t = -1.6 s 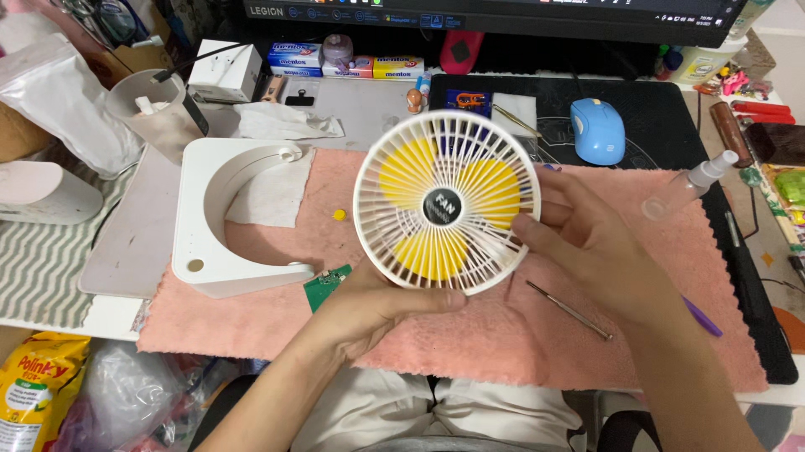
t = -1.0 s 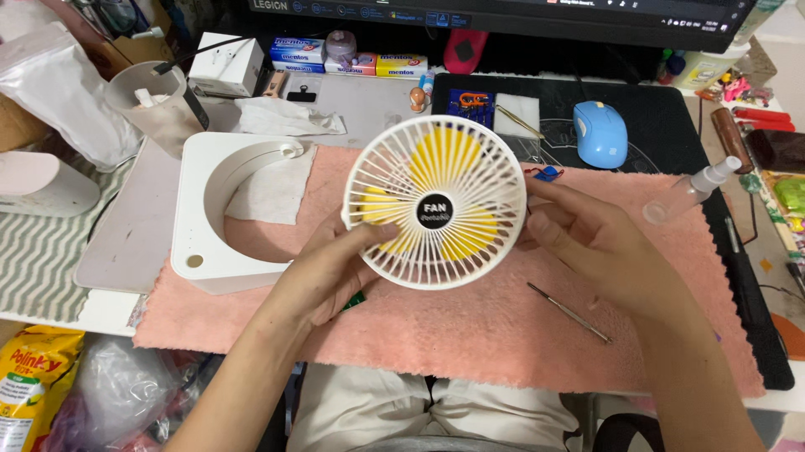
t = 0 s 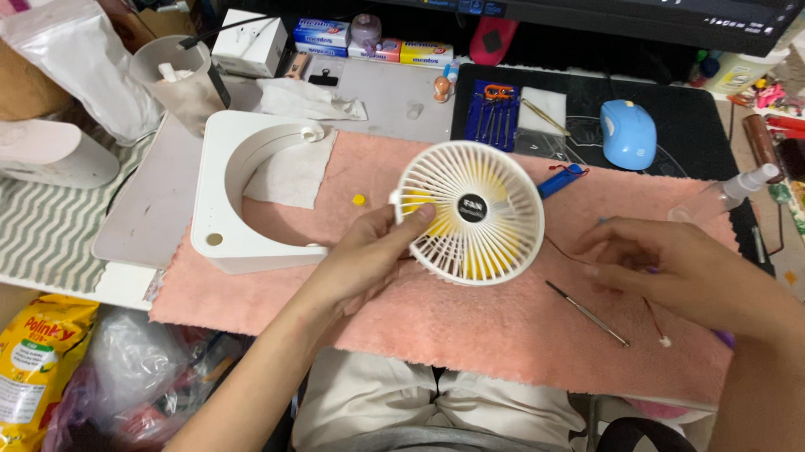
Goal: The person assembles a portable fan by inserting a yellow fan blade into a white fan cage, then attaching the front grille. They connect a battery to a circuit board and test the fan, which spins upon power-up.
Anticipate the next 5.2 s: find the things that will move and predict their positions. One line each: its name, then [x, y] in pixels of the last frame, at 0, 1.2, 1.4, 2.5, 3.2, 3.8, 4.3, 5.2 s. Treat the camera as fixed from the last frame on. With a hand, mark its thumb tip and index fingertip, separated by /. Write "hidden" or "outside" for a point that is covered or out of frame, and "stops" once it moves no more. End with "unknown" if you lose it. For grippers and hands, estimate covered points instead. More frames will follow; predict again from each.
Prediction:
green circuit board: hidden [384, 280] [418, 282] [428, 336] [439, 335] [417, 331] [443, 313] [448, 303]
left hand: [428, 212]/[442, 213] [367, 307]/[396, 239] [390, 277]/[423, 266] [447, 363]/[443, 279] [438, 344]/[458, 307] [434, 346]/[436, 314] [445, 307]/[445, 284] [445, 325]/[445, 285]
right hand: [592, 274]/[574, 262] [653, 328]/[599, 340] [620, 363]/[597, 360] [490, 342]/[486, 334] [485, 348]/[481, 336] [493, 342]/[487, 328] [504, 334]/[495, 312] [505, 335]/[505, 332]

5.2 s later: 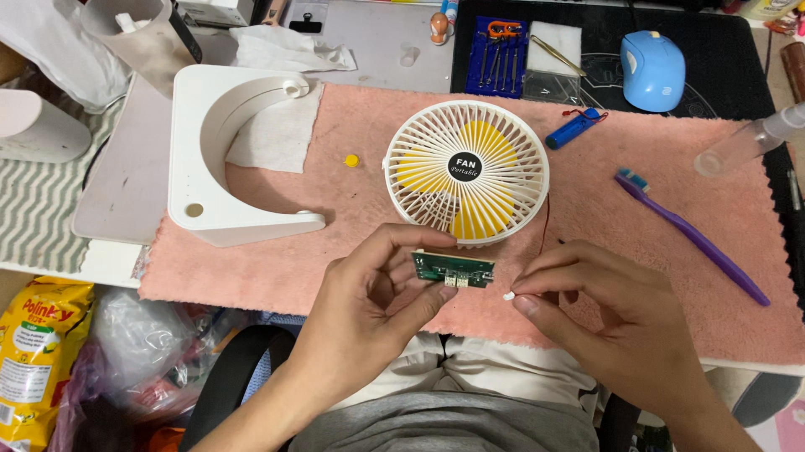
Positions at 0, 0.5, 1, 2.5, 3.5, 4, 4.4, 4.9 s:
green circuit board: [453, 269] [468, 279] [471, 280] [457, 275] [442, 286] [445, 291] stops
left hand: [450, 292]/[449, 249] [462, 288]/[448, 259] [466, 293]/[456, 254] [467, 300]/[420, 238] [457, 303]/[442, 276] [461, 306]/[446, 284] [463, 307]/[446, 299] [467, 308]/[453, 303]
right hand: [518, 301]/[517, 297] [519, 298]/[522, 291] [519, 305]/[513, 304] [502, 288]/[502, 278] [483, 290]/[477, 291] [484, 296]/[481, 291] [481, 300]/[478, 300] [480, 302]/[485, 301]

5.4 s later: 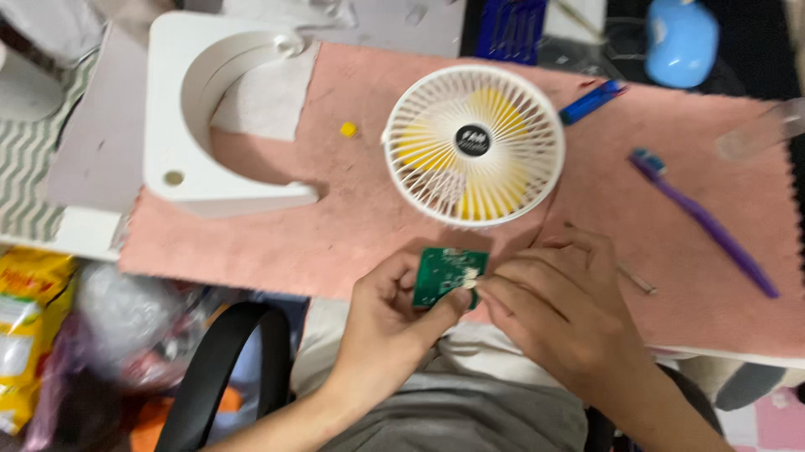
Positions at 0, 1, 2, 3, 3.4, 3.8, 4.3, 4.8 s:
green circuit board: [450, 277] [442, 273] [433, 287] [438, 294] [445, 300] [443, 302] [444, 306] [444, 295]
blue cylindrical battery with wires: [590, 102] [642, 139] [514, 304] [500, 273] [491, 280] [490, 282] [482, 283] [490, 306]
left hand: [469, 292]/[452, 282] [429, 264]/[455, 249] [447, 292]/[456, 274] [455, 298]/[456, 305] [459, 306]/[468, 301] [461, 306]/[464, 315] [461, 311]/[467, 312] [458, 300]/[460, 253]
right hand: [485, 287]/[483, 284] [718, 78]/[714, 76] [483, 288]/[479, 286] [472, 302]/[479, 304] [475, 315]/[480, 307] [480, 310]/[480, 313] [479, 313]/[477, 312] [491, 301]/[486, 278]

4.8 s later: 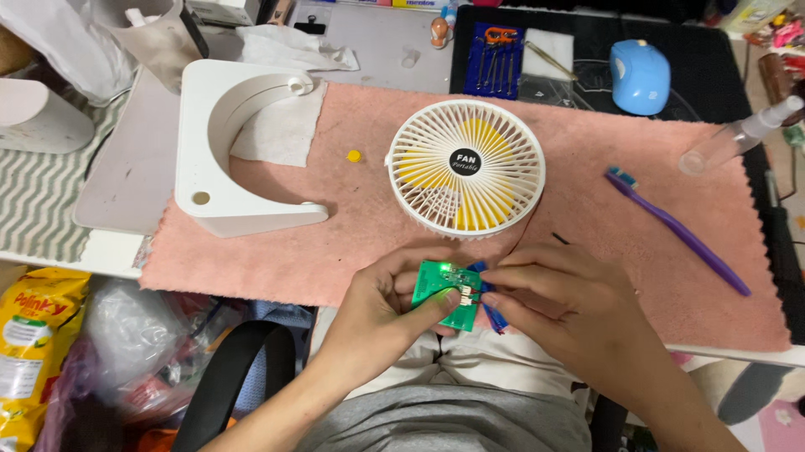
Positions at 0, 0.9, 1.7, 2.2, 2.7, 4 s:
green circuit board: [447, 295] [452, 290] [456, 294] [461, 293] [461, 294] [460, 278]
blue cylindrical battery with wires: [488, 299] [494, 295] [492, 294] [494, 295] [496, 300] [487, 265]
left hand: [459, 299]/[459, 257] [463, 336]/[467, 252] [465, 351]/[450, 262] [463, 347]/[456, 264] [463, 345]/[457, 260] [438, 294]/[444, 278]
right hand: [488, 297]/[483, 276] [617, 77]/[620, 44] [474, 331]/[486, 277] [475, 328]/[492, 277] [475, 332]/[499, 285] [536, 292]/[554, 252]

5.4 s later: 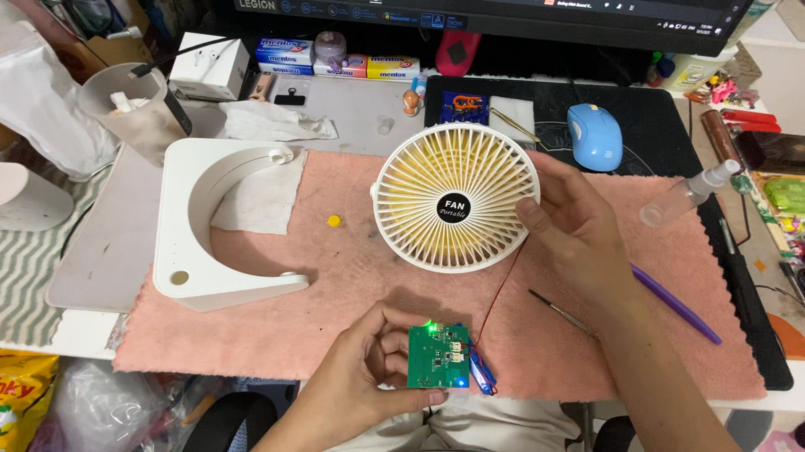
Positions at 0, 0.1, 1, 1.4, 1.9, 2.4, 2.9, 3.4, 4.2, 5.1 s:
green circuit board: [439, 357] [440, 356] [466, 337] [455, 336] stops
left hand: [444, 401]/[427, 334] [445, 401]/[429, 334] [472, 381]/[459, 315] [456, 380]/[448, 311] [459, 385]/[448, 316] [458, 382]/[448, 311] stops
right hand: [518, 204]/[522, 155] [520, 204]/[520, 155] [520, 208]/[528, 161] [519, 207]/[527, 161] [519, 209]/[526, 163] [518, 207]/[525, 163] [519, 208]/[524, 161] [524, 207]/[526, 163] [527, 211]/[528, 166] [516, 223]/[507, 168]

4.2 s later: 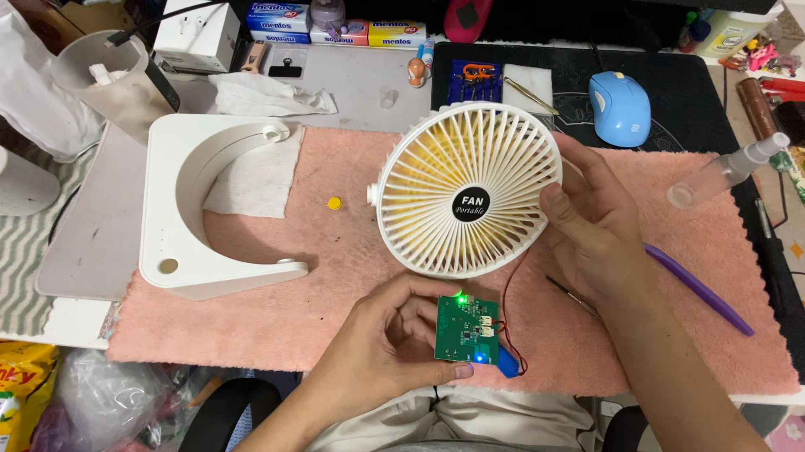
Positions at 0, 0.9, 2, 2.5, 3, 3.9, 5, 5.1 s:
green circuit board: [467, 330] [467, 333] [468, 335] [467, 338] [469, 340] [470, 341] stops
right hand: [548, 192]/[549, 140] [535, 205]/[524, 143] [548, 227]/[530, 150] [548, 215]/[522, 156] [545, 204]/[518, 157] [549, 202]/[516, 151] [550, 196]/[516, 162] [549, 195]/[521, 157]

